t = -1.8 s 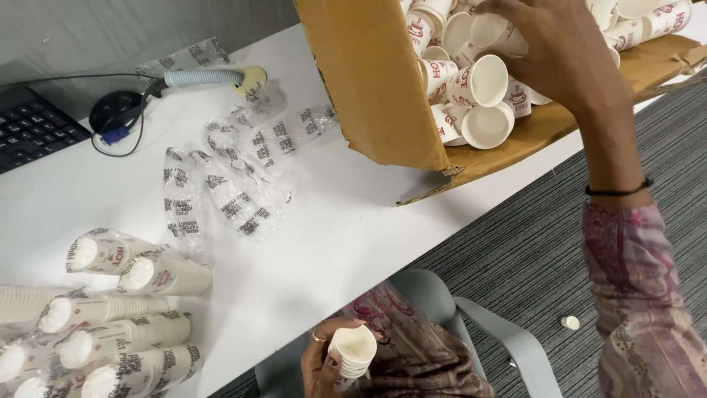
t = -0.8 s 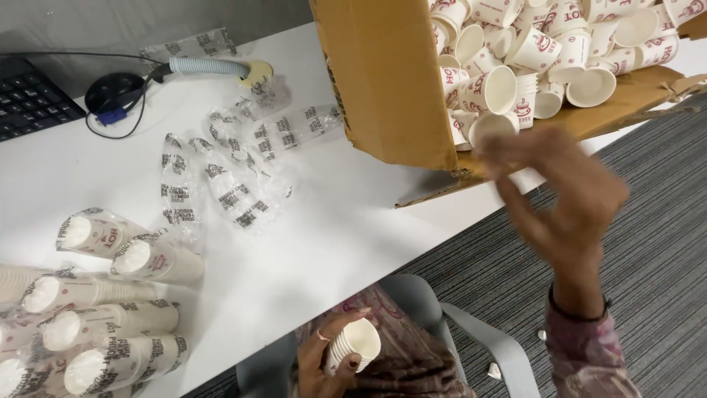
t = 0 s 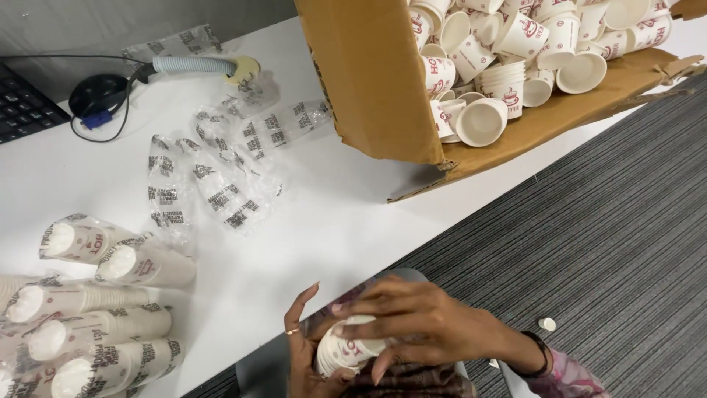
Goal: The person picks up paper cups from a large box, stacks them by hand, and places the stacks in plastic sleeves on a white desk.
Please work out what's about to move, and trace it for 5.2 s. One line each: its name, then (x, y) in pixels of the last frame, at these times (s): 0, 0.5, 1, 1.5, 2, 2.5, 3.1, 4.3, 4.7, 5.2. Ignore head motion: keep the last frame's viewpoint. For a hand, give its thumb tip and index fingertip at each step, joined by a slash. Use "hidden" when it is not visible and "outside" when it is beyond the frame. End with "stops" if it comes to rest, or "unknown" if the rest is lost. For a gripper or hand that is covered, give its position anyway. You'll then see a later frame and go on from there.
stack of nested paper cups: (337, 354) (353, 353) (344, 344) (356, 348) (343, 347) (347, 339) (354, 337) hidden hidden hidden
white paper cup with red print: (521, 35) (521, 35) (415, 236) (366, 336) hidden hidden hidden hidden hidden hidden
white paper cup with red print: (559, 42) (559, 42) (559, 42) (559, 42) (559, 42) (559, 42) (559, 42) (519, 137) (358, 329) (350, 334)
left hand: (353, 356)/(312, 285) (362, 353)/(330, 293) (352, 343)/(320, 288) (358, 354)/(361, 315) (341, 347)/(346, 312) (342, 336)/(349, 307) (353, 331)/(357, 308) unknown
right hand: (379, 375)/(346, 335) (522, 57)/(518, 49) (445, 241)/(441, 226) (386, 349)/(367, 327) (369, 347)/(361, 322) (370, 340)/(363, 328) (377, 330)/(375, 315) (511, 166)/(556, 137) (360, 346)/(348, 305) (343, 345)/(333, 304)

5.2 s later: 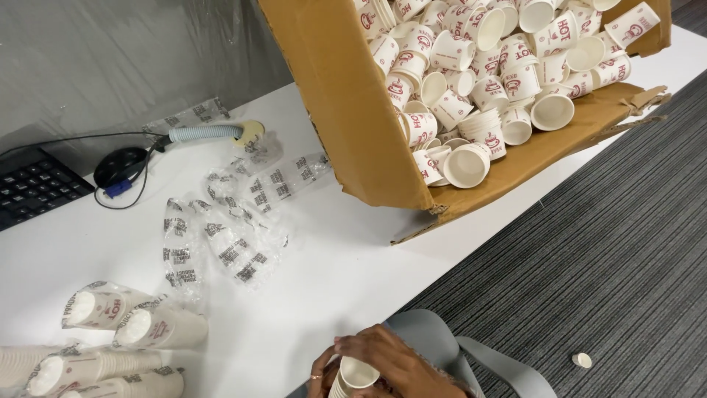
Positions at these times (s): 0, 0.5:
white paper cup with red print: (358, 374) (379, 362)
right hand: (351, 386)/(340, 344) (373, 376)/(363, 341)

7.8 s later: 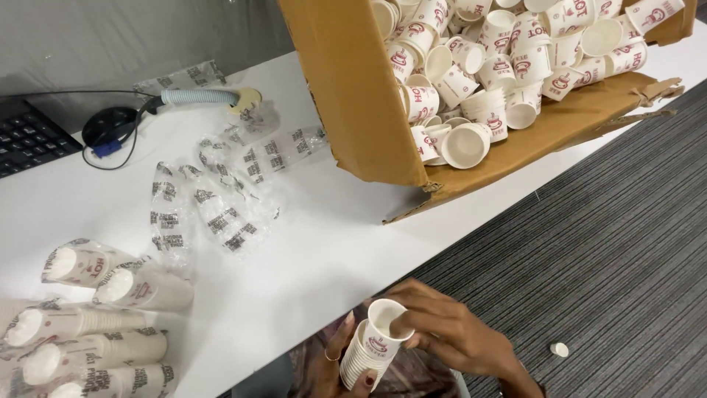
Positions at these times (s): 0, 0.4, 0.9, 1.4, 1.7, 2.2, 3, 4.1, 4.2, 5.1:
stack of nested paper cups: hidden (425, 347) (484, 284) (504, 272) (502, 269) (511, 265) (503, 273) (513, 271) (519, 274) (493, 274)
white paper cup with red print: (384, 328) (439, 334) hidden hidden hidden hidden hidden hidden hidden hidden
white paper cup with red print: hidden hidden hidden hidden hidden hidden hidden (464, 36) (524, 98) hidden
right hand: (407, 335)/(399, 329) (451, 355)/(428, 330) (476, 320)/(514, 254) (501, 308)/(533, 257) (499, 301)/(532, 256) (505, 297)/(539, 254) (512, 303)/(535, 265) (522, 299)/(546, 263) (528, 300)/(555, 264) (472, 304)/(489, 260)

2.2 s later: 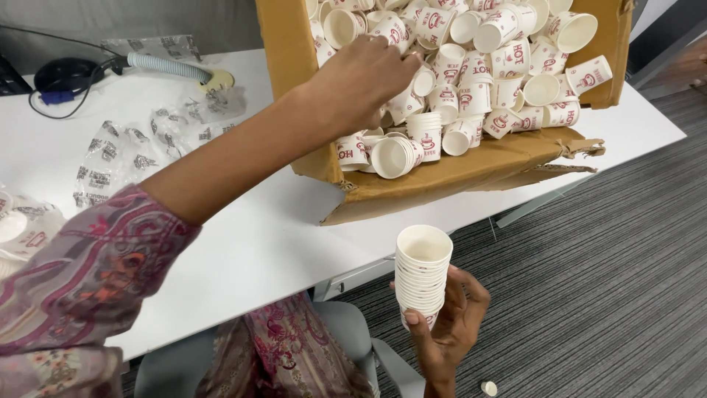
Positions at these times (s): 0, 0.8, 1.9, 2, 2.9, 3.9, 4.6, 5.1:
stack of nested paper cups: (422, 274) (415, 281) (425, 282) (429, 284) (408, 282) (426, 297) (427, 276) (423, 275)
white paper cup with red print: hidden hidden (401, 37) (429, 96) hidden hidden hidden hidden
left hand: (374, 115)/(405, 69) (403, 87)/(414, 75) (395, 72)/(387, 27) (425, 122)/(431, 68) (424, 129)/(430, 112) (384, 302)/(453, 252) (383, 84)/(390, 80) (431, 251)/(463, 223)
right hand: (409, 304)/(452, 267) (416, 312)/(449, 279) (426, 310)/(460, 279) (430, 310)/(467, 281) (380, 308)/(407, 268) (392, 304)/(429, 266) (403, 297)/(434, 264) (397, 296)/(433, 261)

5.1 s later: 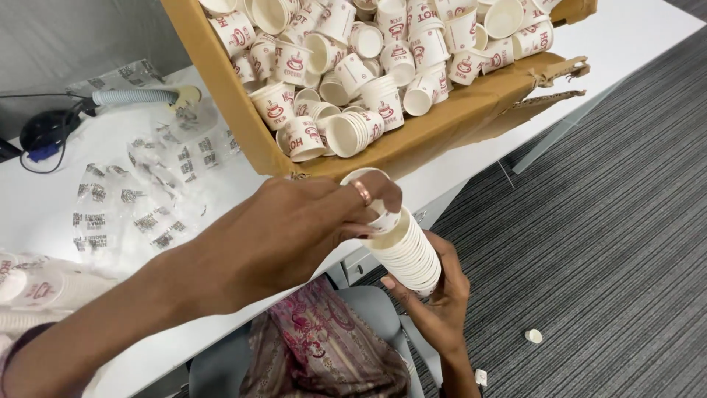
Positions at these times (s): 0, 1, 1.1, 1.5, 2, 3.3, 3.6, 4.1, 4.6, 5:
stack of nested paper cups: (407, 252) (420, 254) (418, 254) (401, 262) (390, 260) (324, 290) (271, 287) (244, 299) (236, 300) (235, 300)
left hand: (367, 231)/(392, 195) (364, 89)/(377, 82) (365, 83)/(373, 75) (397, 223)/(424, 165) (345, 122)/(344, 112) (259, 306)/(243, 271) (240, 288)/(221, 245) (208, 285)/(195, 254) (200, 289)/(187, 255) (200, 285)/(186, 253)
right hand: (385, 279)/(414, 235) (436, 294)/(390, 246) (431, 294)/(391, 245) (389, 298)/(393, 237) (365, 311)/(368, 258) (343, 323)/(361, 265) (284, 323)/(306, 276) (273, 335)/(298, 294) (272, 336)/(295, 298) (268, 338)/(290, 297)

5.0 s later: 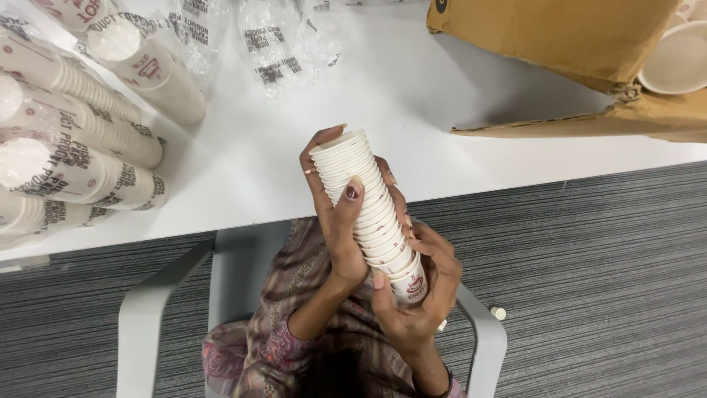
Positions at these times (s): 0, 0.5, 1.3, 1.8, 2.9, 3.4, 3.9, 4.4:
stack of nested paper cups: (369, 214) (366, 214) (372, 218) (381, 222) (382, 227) (375, 228) (382, 233) (381, 238)
left hand: (359, 182)/(335, 127) (355, 185)/(330, 132) (364, 199)/(338, 147) (383, 208)/(356, 151) (375, 212)/(360, 151) (368, 211)/(351, 149) (380, 222)/(365, 157) (378, 222)/(367, 159)

